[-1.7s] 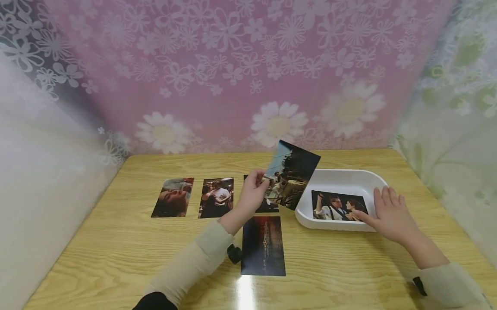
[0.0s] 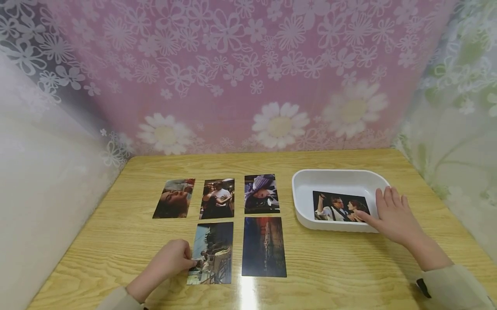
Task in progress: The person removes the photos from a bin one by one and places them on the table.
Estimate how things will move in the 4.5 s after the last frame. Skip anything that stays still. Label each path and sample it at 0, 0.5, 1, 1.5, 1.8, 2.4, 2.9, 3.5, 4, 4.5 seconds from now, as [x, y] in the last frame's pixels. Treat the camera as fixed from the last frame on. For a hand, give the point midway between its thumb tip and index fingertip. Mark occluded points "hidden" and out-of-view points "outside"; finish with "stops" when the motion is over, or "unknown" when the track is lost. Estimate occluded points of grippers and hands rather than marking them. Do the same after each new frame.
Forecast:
photo of a couple, man in suspenders: [341, 208] [341, 208] [341, 208] [341, 208] [341, 208] [341, 209] [346, 206] [343, 191] [286, 178] [188, 219]
left hand: [198, 263] [241, 222] [311, 194] [336, 193] [336, 202] [331, 207] [336, 194] [332, 180] [271, 178] [177, 226]

